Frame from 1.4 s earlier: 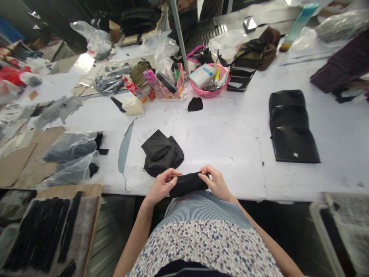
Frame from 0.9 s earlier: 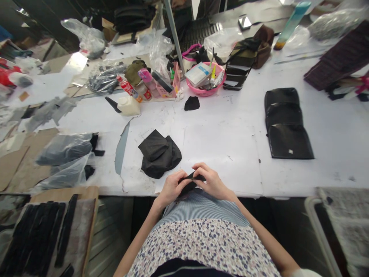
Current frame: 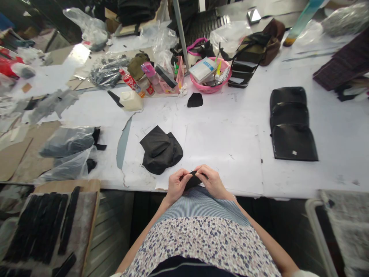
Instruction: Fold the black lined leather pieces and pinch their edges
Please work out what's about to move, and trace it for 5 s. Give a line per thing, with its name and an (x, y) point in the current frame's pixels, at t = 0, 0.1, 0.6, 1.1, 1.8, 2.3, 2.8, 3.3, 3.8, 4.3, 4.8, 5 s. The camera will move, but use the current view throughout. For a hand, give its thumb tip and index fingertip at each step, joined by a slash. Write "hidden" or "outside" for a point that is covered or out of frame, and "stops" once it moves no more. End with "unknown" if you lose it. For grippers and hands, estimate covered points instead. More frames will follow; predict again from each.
left hand: (190, 174)/(189, 179) (191, 174)/(188, 181) (195, 174)/(190, 179) (195, 177)/(192, 180) (195, 178)/(193, 181) (197, 181)/(195, 182) (197, 182)/(194, 184) (197, 183)/(192, 180) (198, 180)/(194, 181) (178, 170)/(174, 173) (178, 167)/(175, 172) (175, 165)/(173, 171)
right hand: (197, 174)/(198, 178) (195, 178)/(198, 179) (195, 180)/(197, 182) (197, 178)/(197, 175) (199, 188)/(198, 180) (199, 178)/(199, 178) (198, 178)/(201, 179) (200, 178)/(202, 178) (197, 177)/(200, 178) (210, 171)/(213, 172) (208, 168)/(212, 170) (210, 165)/(211, 163)

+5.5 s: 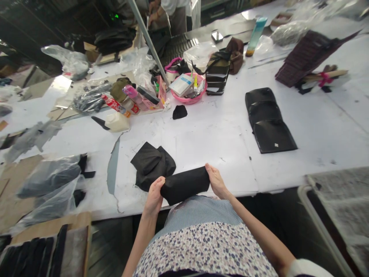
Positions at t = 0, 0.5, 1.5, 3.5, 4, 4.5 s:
black lined leather piece: (186, 185) (189, 182) (194, 183) (185, 177) (179, 171) (155, 168)
left hand: (166, 180)/(163, 187) (169, 182)/(169, 187) (189, 177)/(183, 185) (166, 169)/(170, 165) (171, 173)/(168, 167) (165, 181)/(162, 181)
right hand: (207, 163)/(203, 172) (207, 161)/(208, 172) (206, 163)/(210, 174) (203, 161)/(201, 167) (212, 161)/(212, 166) (258, 146)/(265, 140)

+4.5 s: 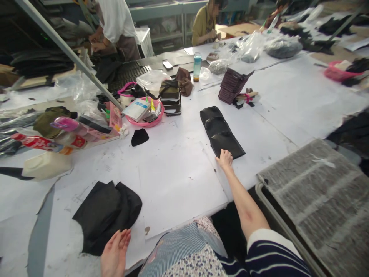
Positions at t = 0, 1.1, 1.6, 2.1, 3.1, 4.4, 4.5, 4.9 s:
black lined leather piece: (227, 146) (211, 157) (193, 167) (161, 185) (96, 265) (117, 249) (114, 250) (113, 265)
left hand: (124, 230)/(121, 232) (154, 228)/(154, 227) (155, 234)/(154, 224) (149, 228)/(134, 206) (111, 242)/(114, 233) (130, 248)/(134, 239) (130, 243)/(136, 235) (102, 241)/(101, 232)

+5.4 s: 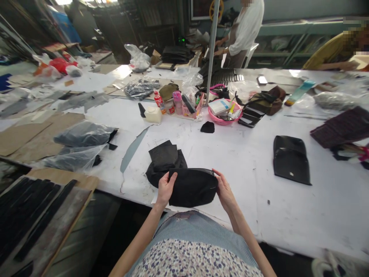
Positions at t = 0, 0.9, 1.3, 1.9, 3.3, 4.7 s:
black lined leather piece: (192, 188) (192, 192) (193, 193) (194, 193) (196, 196) (198, 198)
left hand: (176, 174)/(177, 176) (176, 178)/(177, 181) (176, 178)/(174, 182) (176, 181)/(176, 184) (192, 187)/(190, 190) (195, 185)/(193, 196)
right hand: (216, 176)/(213, 170) (213, 179)/(215, 183) (213, 179)/(217, 184) (214, 179)/(218, 184) (208, 183)/(212, 184) (202, 193)/(204, 193)

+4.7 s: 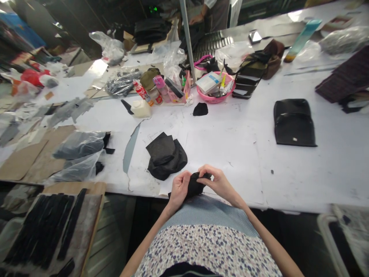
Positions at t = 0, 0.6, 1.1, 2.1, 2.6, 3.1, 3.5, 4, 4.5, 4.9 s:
left hand: (190, 173)/(191, 183) (196, 175)/(193, 179) (198, 177)/(196, 182) (200, 179)/(198, 183) (201, 182)/(199, 184) (200, 182)/(198, 184) (193, 176)/(189, 179) (187, 175)/(186, 176) (186, 174)/(185, 178) (183, 174)/(181, 178)
right hand: (198, 180)/(201, 179) (198, 180)/(199, 183) (200, 176)/(200, 172) (204, 185)/(201, 179) (202, 180)/(203, 181) (201, 179)/(204, 180) (199, 178)/(201, 177) (195, 181)/(198, 179) (199, 173)/(203, 177) (201, 173)/(207, 175)

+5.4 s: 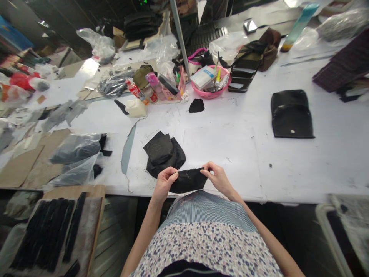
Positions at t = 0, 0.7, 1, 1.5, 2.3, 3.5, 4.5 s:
black lined leather piece: (189, 180) (190, 182) (193, 181) (195, 185) (200, 188) (204, 186) (203, 185)
left hand: (178, 173)/(175, 178) (177, 176)/(173, 176) (196, 184)/(192, 183) (199, 182)/(194, 183) (206, 177)/(202, 179) (203, 182)/(200, 185) (204, 181)/(201, 184)
right hand: (202, 170)/(206, 173) (199, 171)/(207, 175) (191, 178)/(198, 180) (200, 183)/(199, 182) (204, 182)/(204, 183) (205, 181)/(203, 175) (206, 180)/(204, 174)

